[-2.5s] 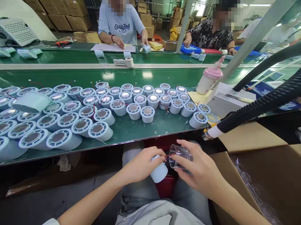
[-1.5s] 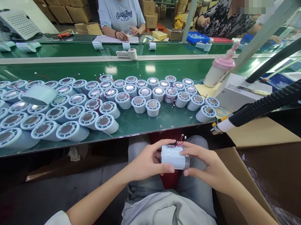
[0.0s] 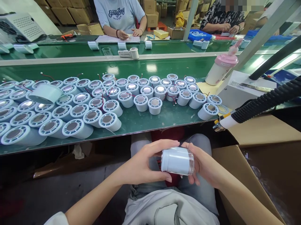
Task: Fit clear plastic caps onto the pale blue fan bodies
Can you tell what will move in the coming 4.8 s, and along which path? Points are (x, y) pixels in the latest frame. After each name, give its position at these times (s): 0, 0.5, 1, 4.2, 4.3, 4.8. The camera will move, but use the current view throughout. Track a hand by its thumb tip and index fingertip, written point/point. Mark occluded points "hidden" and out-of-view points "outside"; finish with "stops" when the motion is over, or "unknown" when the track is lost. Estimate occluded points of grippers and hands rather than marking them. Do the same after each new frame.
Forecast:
pale blue fan body: (175, 161) (194, 139) (204, 139) (165, 153) (165, 156) (167, 148)
clear plastic cap: (182, 161) (198, 143) (207, 143) hidden hidden hidden
clear plastic cap: hidden hidden hidden (226, 165) (193, 159) (179, 153)
left hand: (174, 186)/(180, 145) (197, 141)/(196, 123) (207, 145)/(206, 128) (173, 138)/(171, 148) (175, 143)/(173, 151) (175, 166)/(175, 141)
right hand: (187, 142)/(181, 158) (200, 134)/(188, 140) (209, 135)/(198, 141) (213, 171)/(207, 151) (196, 166)/(188, 150) (181, 149)/(180, 157)

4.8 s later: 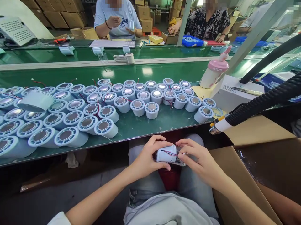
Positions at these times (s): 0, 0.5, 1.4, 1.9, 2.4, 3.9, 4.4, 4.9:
pale blue fan body: (166, 154) (173, 160) (176, 166) (176, 167) (175, 165) (177, 167) (158, 170) hidden
clear plastic cap: (178, 157) (180, 161) (182, 167) (181, 167) (179, 165) (181, 168) (160, 171) hidden
left hand: (174, 172)/(174, 146) (173, 172)/(173, 146) (175, 191)/(180, 151) (172, 191)/(179, 150) (172, 183)/(177, 153) (173, 200)/(174, 148) (164, 171)/(168, 148) unknown
right hand: (179, 154)/(179, 162) (181, 173)/(176, 158) (187, 158)/(182, 156) (183, 146)/(180, 163) (189, 147)/(174, 166) (184, 183)/(180, 155) (184, 167)/(174, 149) (234, 156)/(227, 150)

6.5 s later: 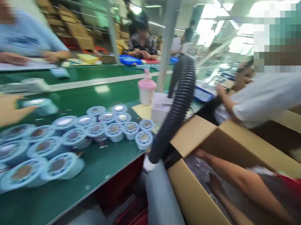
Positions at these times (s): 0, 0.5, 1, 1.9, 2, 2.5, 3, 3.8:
pale blue fan body: (62, 166) (64, 181) outside outside outside outside outside outside

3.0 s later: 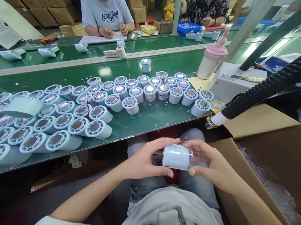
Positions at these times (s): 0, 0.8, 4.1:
pale blue fan body: (176, 157) (176, 159) (138, 61)
clear plastic cap: (181, 158) (182, 160) (139, 64)
pale blue fan body: (130, 105) (130, 105) (157, 149)
left hand: (176, 179)/(181, 142) (171, 181)/(181, 144) (164, 133)/(163, 143)
right hand: (186, 170)/(182, 150) (187, 143)/(181, 157) (264, 155)/(230, 152)

